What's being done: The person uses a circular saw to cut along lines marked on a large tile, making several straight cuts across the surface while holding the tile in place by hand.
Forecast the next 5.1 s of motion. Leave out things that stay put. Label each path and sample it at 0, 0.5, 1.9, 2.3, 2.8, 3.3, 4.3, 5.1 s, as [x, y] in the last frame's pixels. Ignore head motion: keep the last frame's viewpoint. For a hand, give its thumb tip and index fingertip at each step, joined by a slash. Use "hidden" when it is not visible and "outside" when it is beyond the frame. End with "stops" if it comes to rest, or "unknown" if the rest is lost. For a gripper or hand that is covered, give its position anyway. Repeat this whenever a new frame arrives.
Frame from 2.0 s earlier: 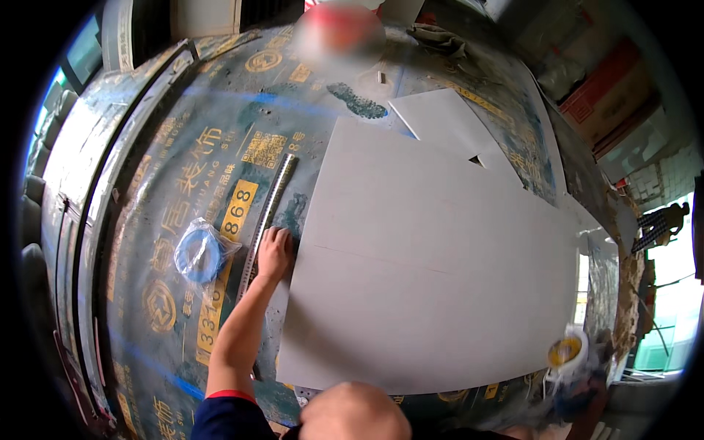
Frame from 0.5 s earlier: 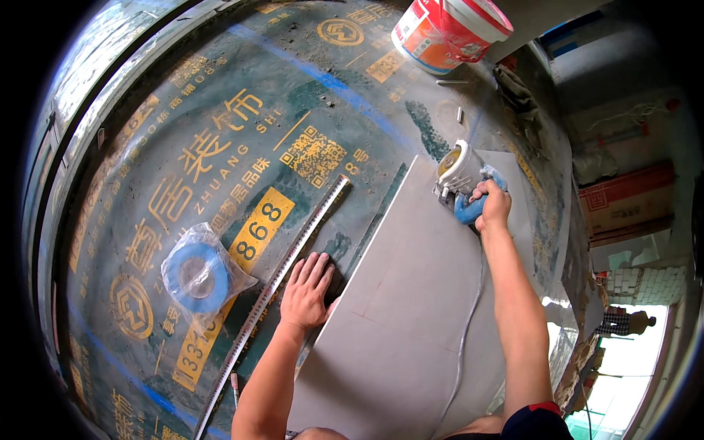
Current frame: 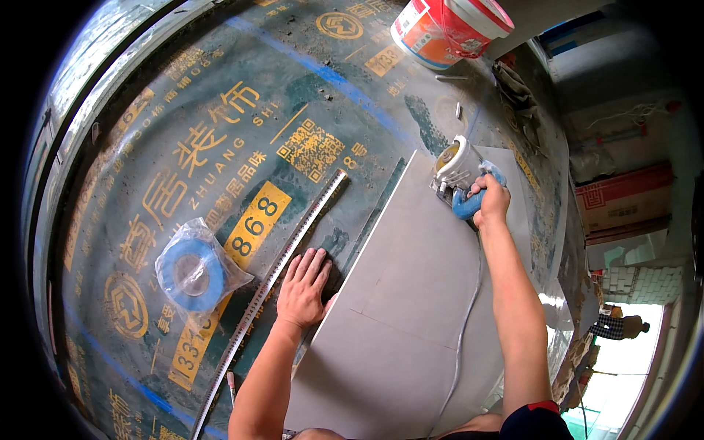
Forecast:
blue and white circular saw: [465, 179] [463, 178] [463, 177] [462, 180] [460, 184] [461, 187] [458, 196] [456, 203]
right hand: [484, 178]/[481, 181] [483, 179]/[481, 182] [485, 175]/[482, 179] [485, 179]/[482, 181] [483, 183]/[483, 182] [485, 183]/[481, 186] [482, 196]/[481, 197] [479, 204]/[479, 202]

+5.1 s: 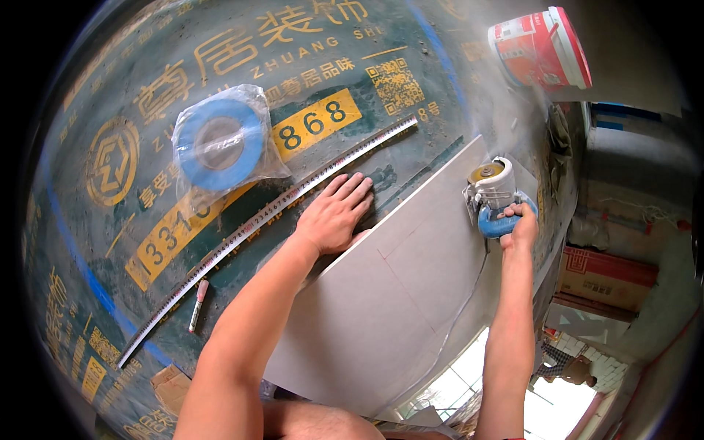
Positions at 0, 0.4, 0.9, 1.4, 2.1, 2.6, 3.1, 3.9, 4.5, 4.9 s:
blue and white circular saw: [496, 196] [494, 197] [494, 199] [491, 203] [489, 205] [486, 207] [486, 211] [482, 215] [480, 218] [477, 220]
right hand: [517, 205]/[516, 204] [516, 206]/[514, 205] [515, 209]/[514, 207] [514, 213]/[512, 211] [510, 216]/[510, 213] [508, 218]/[508, 216] [507, 222]/[507, 220] [505, 225]/[504, 221] [502, 228]/[502, 226] [500, 231]/[499, 229]

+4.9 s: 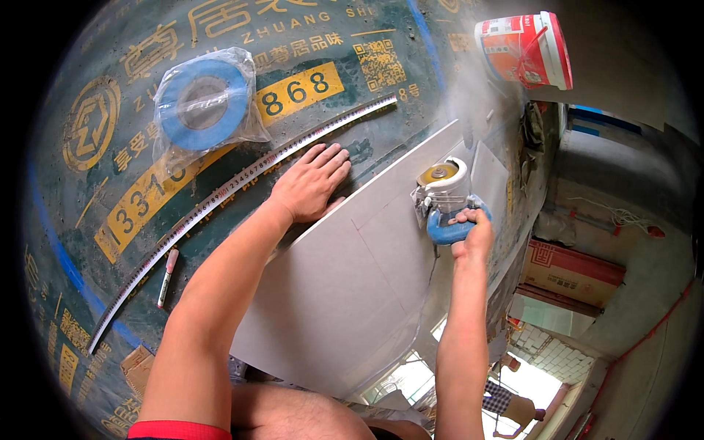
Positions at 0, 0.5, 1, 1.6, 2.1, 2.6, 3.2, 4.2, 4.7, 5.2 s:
blue and white circular saw: [448, 199] [446, 202] [444, 205] [441, 209] [439, 212] [436, 215] [432, 219] [427, 227] [424, 231] [423, 233]
right hand: [470, 211]/[470, 209] [469, 215]/[468, 213] [464, 218]/[465, 215] [462, 222]/[463, 220] [461, 226]/[459, 223] [459, 228]/[457, 227] [454, 235]/[456, 234] [450, 243]/[449, 241] [448, 248]/[447, 247] [445, 252]/[444, 250]

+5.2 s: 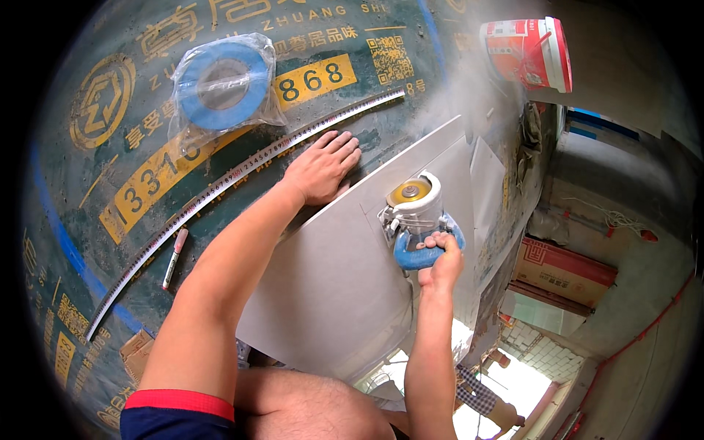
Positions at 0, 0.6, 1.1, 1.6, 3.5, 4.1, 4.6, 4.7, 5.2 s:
blue and white circular saw: [418, 218] [416, 222] [413, 225] [410, 228] [405, 233] [429, 260] [473, 327] [470, 328] [459, 303]
right hand: [442, 236]/[440, 235] [438, 241]/[438, 240] [434, 245]/[436, 243] [433, 248]/[432, 246] [423, 255]/[423, 252] [448, 286]/[451, 279] [488, 341]/[489, 337] [480, 339]/[480, 337] [463, 313]/[462, 314]

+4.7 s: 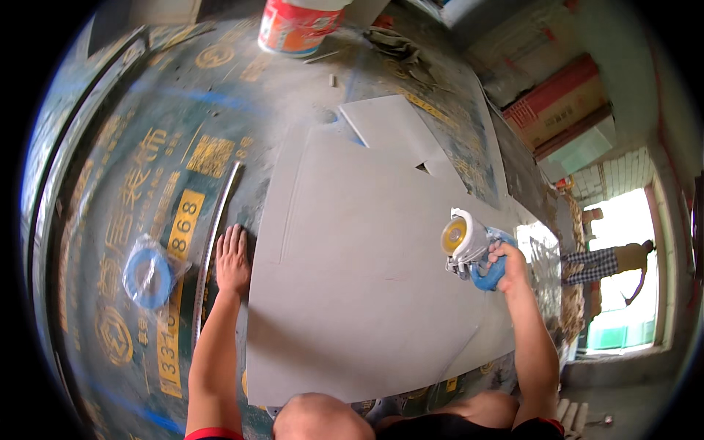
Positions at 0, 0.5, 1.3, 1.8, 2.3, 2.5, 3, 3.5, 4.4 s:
blue and white circular saw: [476, 249] [451, 237] [431, 238] [428, 241] [427, 244] stops
left hand: [244, 251]/[242, 230] [233, 276]/[232, 239] [221, 279]/[228, 249] unknown
right hand: [497, 248]/[496, 245] [466, 240]/[465, 242] [444, 238]/[442, 241] [441, 242]/[439, 245] [439, 244]/[437, 247] [439, 244]/[439, 250] [436, 242]/[435, 246] stops

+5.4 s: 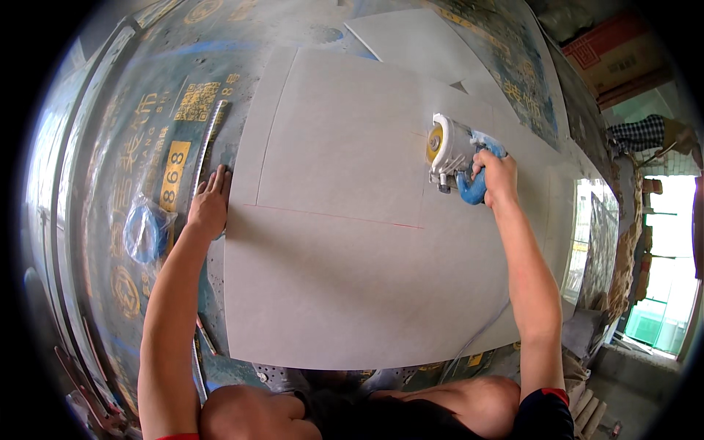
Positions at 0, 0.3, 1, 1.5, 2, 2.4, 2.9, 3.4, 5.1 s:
blue and white circular saw: [463, 157] [462, 159] [460, 164] [458, 167] [458, 172] [457, 175] [457, 179] [456, 183] [453, 199]
right hand: [480, 155]/[478, 162] [480, 158]/[477, 164] [480, 163]/[477, 167] [479, 167]/[476, 169] [479, 171]/[477, 172] [479, 173]/[476, 175] [479, 177]/[477, 180] [480, 180]/[477, 185] [479, 197]/[477, 201]

